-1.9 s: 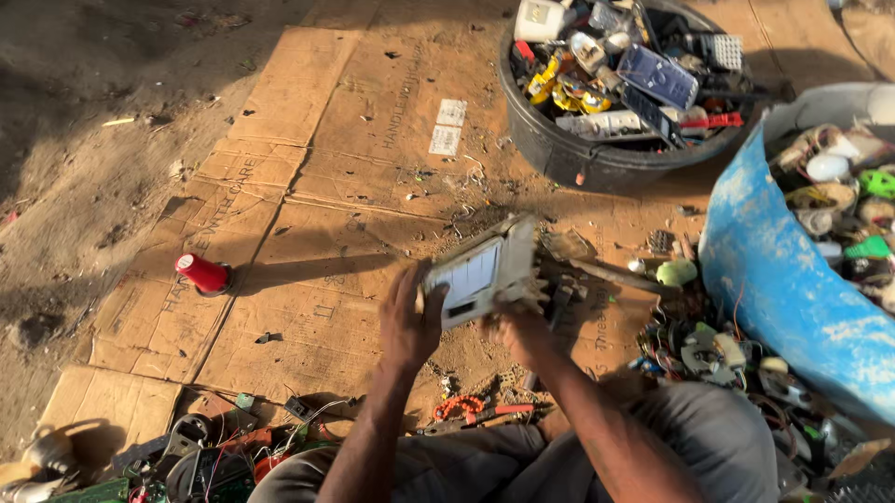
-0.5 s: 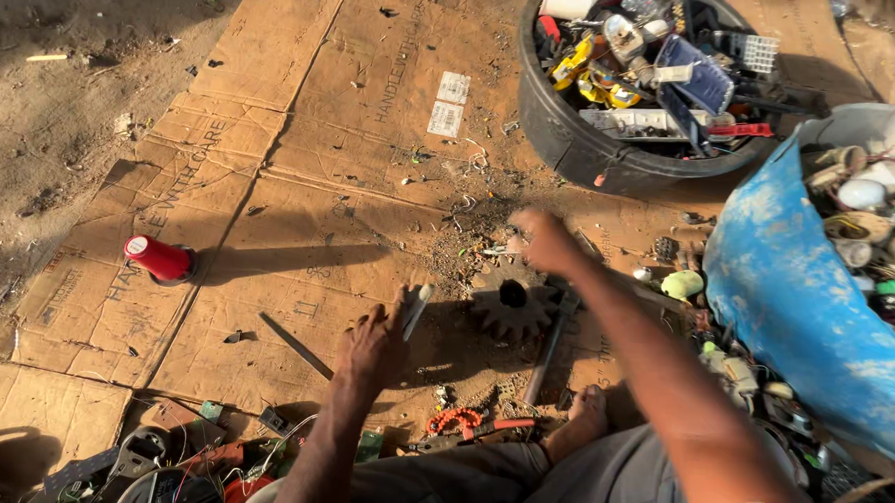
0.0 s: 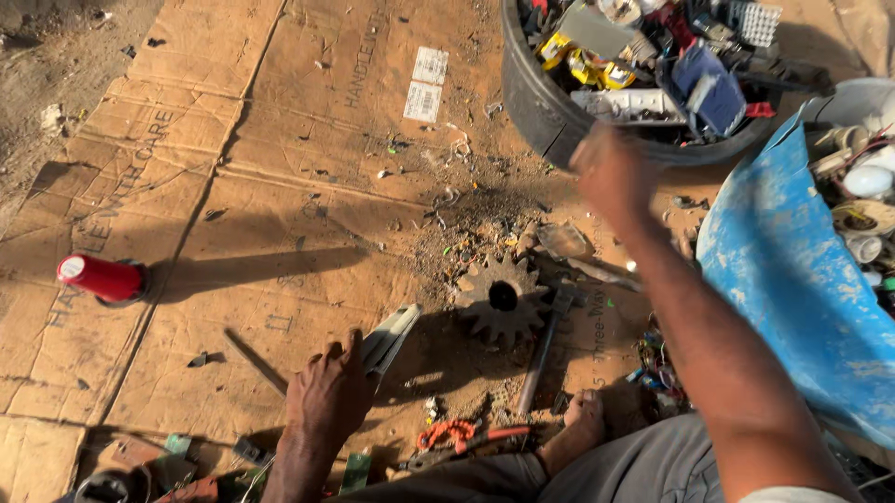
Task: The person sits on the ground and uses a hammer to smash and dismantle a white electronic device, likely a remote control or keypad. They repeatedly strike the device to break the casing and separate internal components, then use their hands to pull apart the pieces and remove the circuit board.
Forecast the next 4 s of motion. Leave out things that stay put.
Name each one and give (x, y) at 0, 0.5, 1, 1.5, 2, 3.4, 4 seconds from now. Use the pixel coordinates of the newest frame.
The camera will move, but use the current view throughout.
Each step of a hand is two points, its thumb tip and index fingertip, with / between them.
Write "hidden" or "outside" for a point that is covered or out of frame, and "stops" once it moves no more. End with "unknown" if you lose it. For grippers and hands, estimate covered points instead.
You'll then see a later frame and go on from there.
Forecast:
white electronic device casing: (387, 342) (383, 343) (386, 333) (393, 338) (392, 342) (507, 264) (516, 271)
metal hammer: (543, 349) (543, 349) (543, 349) (543, 349) (543, 349) (583, 333) (643, 268)
small grey plastic frame: (525, 184) (563, 115) (484, 239) (469, 244) (463, 248) hidden hidden
left hand: (377, 377)/(353, 327) (370, 361)/(357, 326) (367, 357)/(352, 319) (376, 371)/(355, 329) (379, 380)/(356, 335) (487, 283)/(478, 223) (489, 282)/(491, 230)
right hand: (571, 176)/(587, 156) (582, 231)/(579, 223) (603, 250)/(604, 232) (483, 250)/(484, 216) (472, 249)/(471, 221) (555, 282)/(550, 298) (609, 304)/(623, 303)

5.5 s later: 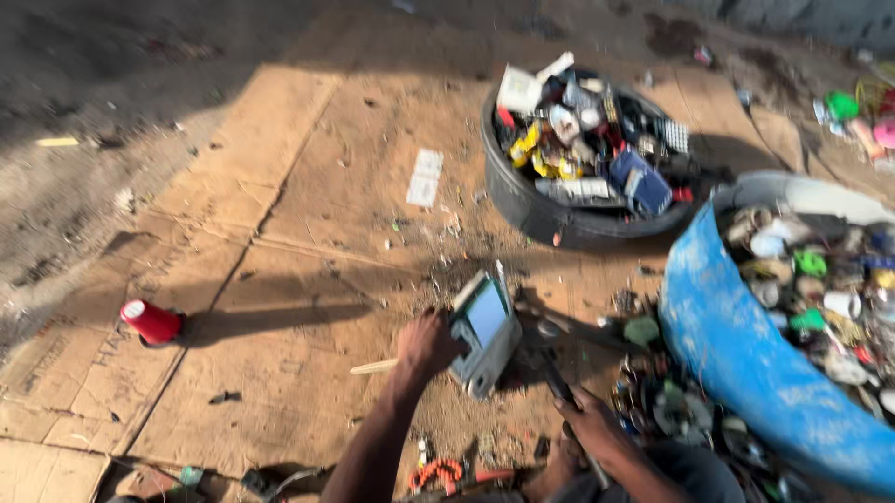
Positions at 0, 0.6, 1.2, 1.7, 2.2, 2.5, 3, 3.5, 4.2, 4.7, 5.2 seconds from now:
white electronic device casing: (484, 330) (372, 317) (372, 327) (304, 319) (322, 330) (347, 350) (392, 351) (404, 363) (407, 357) (392, 361) (394, 351)
metal hammer: (555, 380) (433, 401) (438, 436) stops
large green circuit board: hidden hidden (410, 337) (409, 378) outside outside stops
left hand: (460, 341)/(448, 307) (374, 346)/(343, 337) (367, 335)/(338, 337) (275, 332)/(263, 362) (316, 325)/(311, 356) (336, 357)/(321, 377) (378, 356)/(360, 349) (404, 355)/(379, 357) (391, 328)/(372, 362) (362, 346)/(353, 369) (368, 326)/(351, 329)
right hand: (558, 399)/(559, 389) (436, 411)/(435, 392) (415, 342)/(417, 338) (423, 400)/(428, 385) (343, 385)/(355, 333) (338, 430)/(350, 353) (385, 359)/(393, 354) (418, 372)/(424, 373) (375, 453)/(371, 429) (389, 389)/(388, 368) (369, 368)/(387, 356)

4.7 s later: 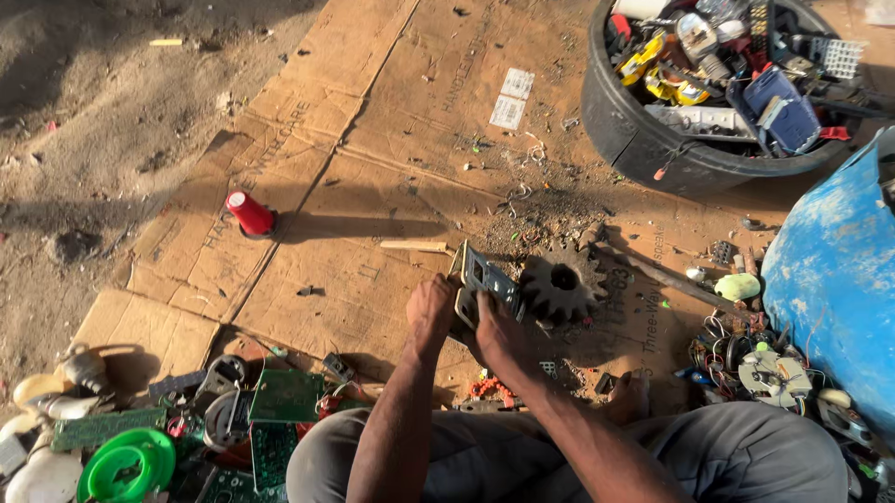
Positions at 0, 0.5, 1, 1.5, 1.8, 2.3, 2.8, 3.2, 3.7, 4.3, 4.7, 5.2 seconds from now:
white electronic device casing: (484, 289) (489, 277) (448, 288) (429, 309) (441, 310) (487, 311) (446, 285) (437, 302) (447, 305) (454, 298) (439, 317) (452, 318)
left hand: (457, 272)/(447, 294) (470, 248)/(451, 254) (454, 254)/(438, 259) (416, 259)/(407, 258) (430, 264)/(424, 258) (473, 273)/(457, 276) (434, 230)/(411, 229) (405, 240)/(388, 232) (402, 245)/(376, 245) (390, 259)/(372, 275) (404, 252)/(388, 269) (441, 251)/(422, 258)
right hand: (481, 313)/(480, 294) (464, 292)/(480, 284) (432, 303)/(432, 296) (442, 335)/(432, 336) (459, 325)/(453, 320) (461, 354)/(461, 348) (430, 339)/(433, 334) (479, 353)/(481, 343) (499, 325)/(500, 324) (483, 315)/(484, 316) (464, 329)/(466, 305) (495, 293)/(500, 291)

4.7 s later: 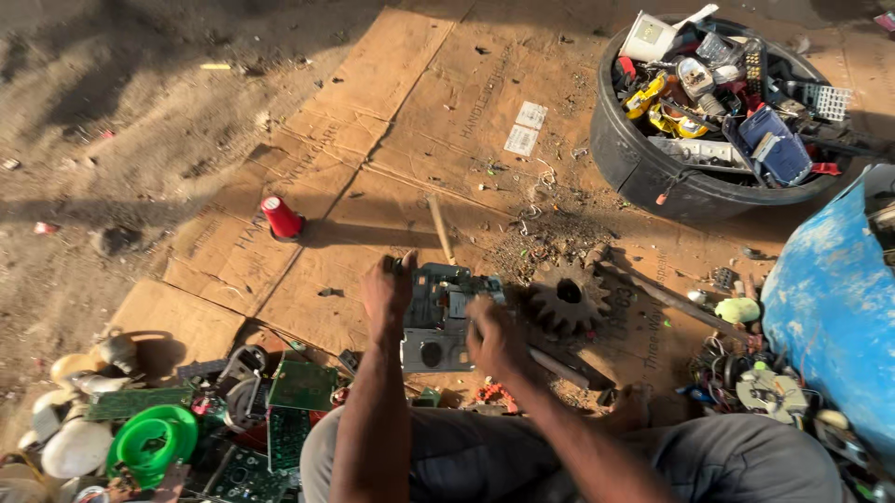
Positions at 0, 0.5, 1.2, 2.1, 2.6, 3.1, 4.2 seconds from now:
white electronic device casing: (445, 319) (458, 318) (455, 295) (476, 266) (480, 266) (481, 277) (448, 264)
small green circuit board: hidden hidden hidden (521, 316) (516, 319) (520, 330) (596, 267)
left hand: (415, 257)/(398, 273) (449, 254)/(432, 261) (442, 262)/(401, 247) (456, 262)/(440, 277) (451, 266)/(437, 273) (456, 264)/(444, 280) (427, 258)/(405, 267)
right hand: (468, 330)/(471, 307) (499, 298)/(503, 297) (494, 312)/(502, 317) (522, 294)/(545, 312) (507, 307)/(532, 321) (535, 312)/(511, 325) (606, 256)/(587, 253)

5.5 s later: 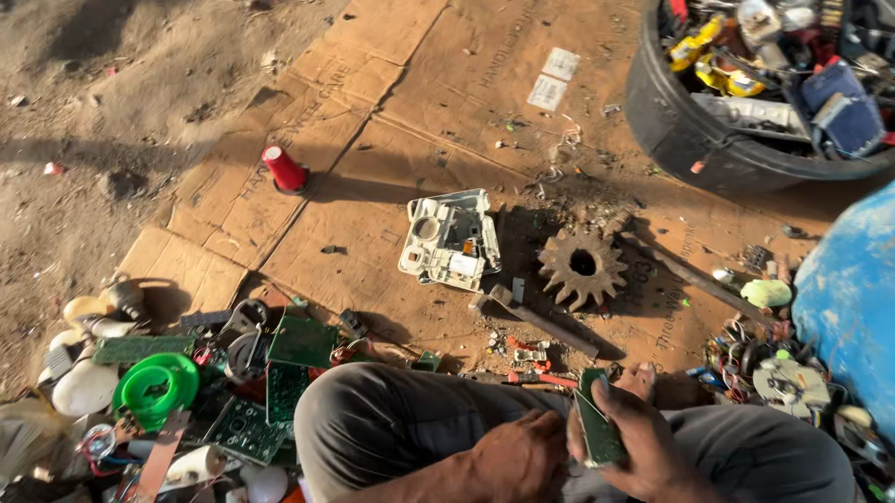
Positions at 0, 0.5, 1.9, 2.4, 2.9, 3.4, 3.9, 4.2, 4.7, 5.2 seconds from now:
white electronic device casing: (450, 242) (450, 242) (512, 248) (632, 181) outside hidden hidden hidden hidden hidden
small green circuit board: (598, 418) (505, 290) hidden hidden hidden hidden hidden hidden hidden hidden
orange plastic ring piece: (527, 354) (527, 354) (527, 354) (527, 354) (527, 354) (527, 354) (519, 350) (594, 268) hidden hidden
left hand: (562, 476)/(568, 451) (458, 285)/(485, 288) (526, 302)/(547, 246) (501, 223)/(484, 192) (492, 233)/(478, 203) (473, 226)/(463, 206) (479, 304)/(463, 295) (463, 291)/(448, 282) (418, 236)/(401, 239) (477, 272)/(463, 261)
right hand: (617, 393)/(595, 430) (528, 305)/(514, 302) (560, 268)/(539, 275) (691, 209)/(677, 207) (706, 122)/(708, 117) (639, 283)/(633, 274) (533, 356)/(517, 341) (602, 266)/(594, 255) (600, 365)/(581, 348) (564, 368)/(565, 363)

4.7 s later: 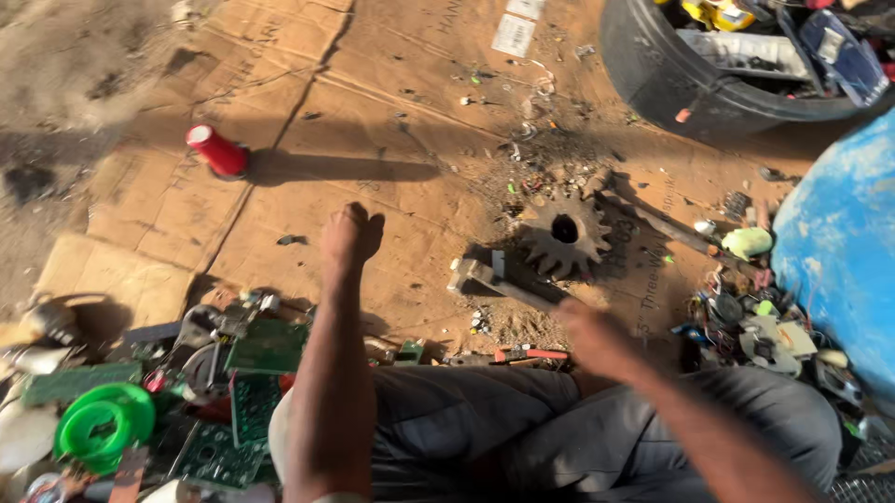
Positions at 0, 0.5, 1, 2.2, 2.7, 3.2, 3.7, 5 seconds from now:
metal hammer: (503, 286) (503, 286) (492, 269) (449, 173) (447, 181) (433, 186) (457, 181) (479, 171)
red-handled pliers: (517, 355) (509, 344) (517, 288) (441, 193) (441, 215) (427, 222) (452, 220) (470, 203)
pale green plug adapter: (747, 242) (747, 242) (747, 242) (747, 242) (747, 242) (747, 242) (747, 242) (614, 226)
left hand: (386, 215)/(368, 219) (451, 248)/(435, 237) (458, 262)/(445, 248) (473, 222)/(461, 221) (464, 212)/(455, 212) (449, 225)/(439, 223) (475, 228)/(462, 227) (551, 265)/(541, 212)
right hand: (577, 329)/(557, 315) (542, 335)/(543, 329) (546, 284)/(548, 279) (512, 197)/(514, 199) (492, 251)/(500, 238) (641, 100)/(663, 78) (884, 370)/(893, 362) (646, 216)/(612, 196)

